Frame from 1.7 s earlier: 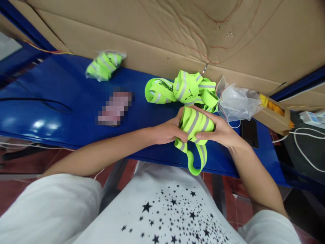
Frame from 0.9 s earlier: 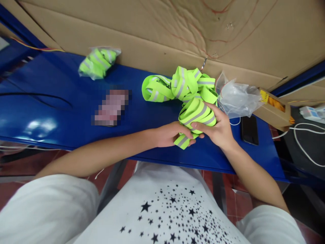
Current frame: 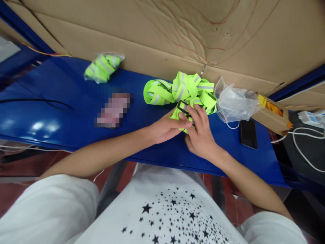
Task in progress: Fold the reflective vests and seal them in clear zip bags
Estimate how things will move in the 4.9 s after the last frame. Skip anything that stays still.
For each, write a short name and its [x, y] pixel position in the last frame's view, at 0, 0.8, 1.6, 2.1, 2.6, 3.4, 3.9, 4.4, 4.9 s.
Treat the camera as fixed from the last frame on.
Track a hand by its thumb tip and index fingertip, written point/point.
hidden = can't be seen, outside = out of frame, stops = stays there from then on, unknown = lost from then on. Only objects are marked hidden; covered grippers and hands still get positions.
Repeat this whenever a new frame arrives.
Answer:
neon green reflective strap vest: [182, 115] [185, 108] [192, 115] [187, 107] [186, 106] [192, 116] [192, 130] [195, 137] [189, 133]
clear zip bag: hidden [227, 107] [207, 122] [204, 112] [204, 113] [204, 134] [199, 139] [197, 135] [189, 129]
left hand: [194, 125]/[194, 116] [191, 115]/[191, 100] [193, 124]/[197, 106] [193, 115]/[190, 97] [193, 111]/[188, 97] [195, 116]/[195, 107] [191, 117]/[195, 117] [198, 122]/[187, 128] [192, 110]/[193, 112]
right hand: [184, 133]/[177, 114] [228, 96]/[221, 106] [206, 121]/[209, 123] [198, 116]/[204, 116] [189, 119]/[191, 123] [195, 118]/[196, 112] [190, 118]/[189, 114] [199, 110]/[196, 112] [205, 107]/[200, 114]

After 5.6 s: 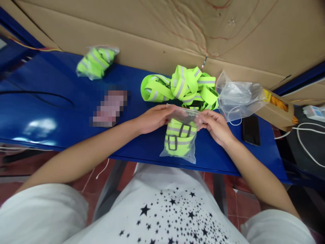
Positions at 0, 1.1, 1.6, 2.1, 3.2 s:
neon green reflective strap vest: [179, 138] [161, 141] [158, 136] [167, 136] [168, 143]
clear zip bag: [180, 134] [163, 139] [163, 133] [169, 133] [170, 141]
left hand: [179, 106]/[185, 113] [182, 106]/[181, 118] [179, 104]/[180, 111] [180, 113]/[180, 112] [183, 119]/[185, 120]
right hand: [198, 115]/[198, 118] [188, 138]/[187, 136] [200, 124]/[200, 121] [193, 123]/[199, 126] [190, 126]/[195, 130]

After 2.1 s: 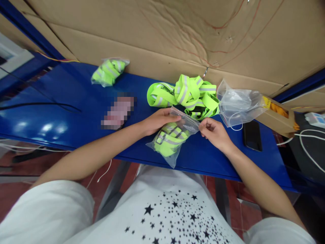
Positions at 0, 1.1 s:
neon green reflective strap vest: [170, 139] [172, 146]
clear zip bag: [172, 136] [173, 144]
left hand: [183, 117]/[183, 117] [186, 123]/[188, 124]

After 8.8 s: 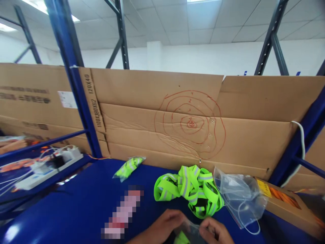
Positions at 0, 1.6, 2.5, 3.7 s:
neon green reflective strap vest: [182, 238] [141, 168] stops
clear zip bag: [186, 233] [144, 166] stops
neon green reflective strap vest: [167, 188] [167, 188] [183, 208] [209, 218]
left hand: [187, 214]/[187, 227] [142, 165]/[135, 158] [183, 191]/[188, 201] [202, 227]/[196, 204]

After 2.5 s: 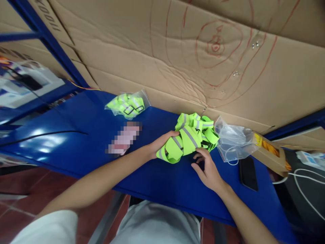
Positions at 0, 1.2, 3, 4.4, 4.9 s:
neon green reflective strap vest: [178, 146] [199, 155] [200, 162] [192, 164] [200, 162]
left hand: [181, 134]/[184, 142] [195, 163]/[191, 145] [187, 178]/[189, 162] [159, 206]/[168, 207] [174, 181]/[178, 183]
right hand: [194, 164]/[197, 149] [206, 153]/[202, 153] [217, 165]/[218, 163] [220, 150]/[219, 151] [185, 171]/[178, 161]

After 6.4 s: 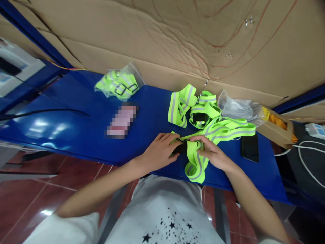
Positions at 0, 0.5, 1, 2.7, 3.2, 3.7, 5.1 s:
neon green reflective strap vest: [203, 144] [205, 142] [210, 143] hidden hidden [198, 150] [190, 152]
left hand: [178, 152]/[182, 144] [174, 146]/[176, 142] [174, 145]/[175, 139] unknown
right hand: [198, 150]/[191, 141] [194, 150]/[186, 139] [205, 141]/[204, 134] unknown

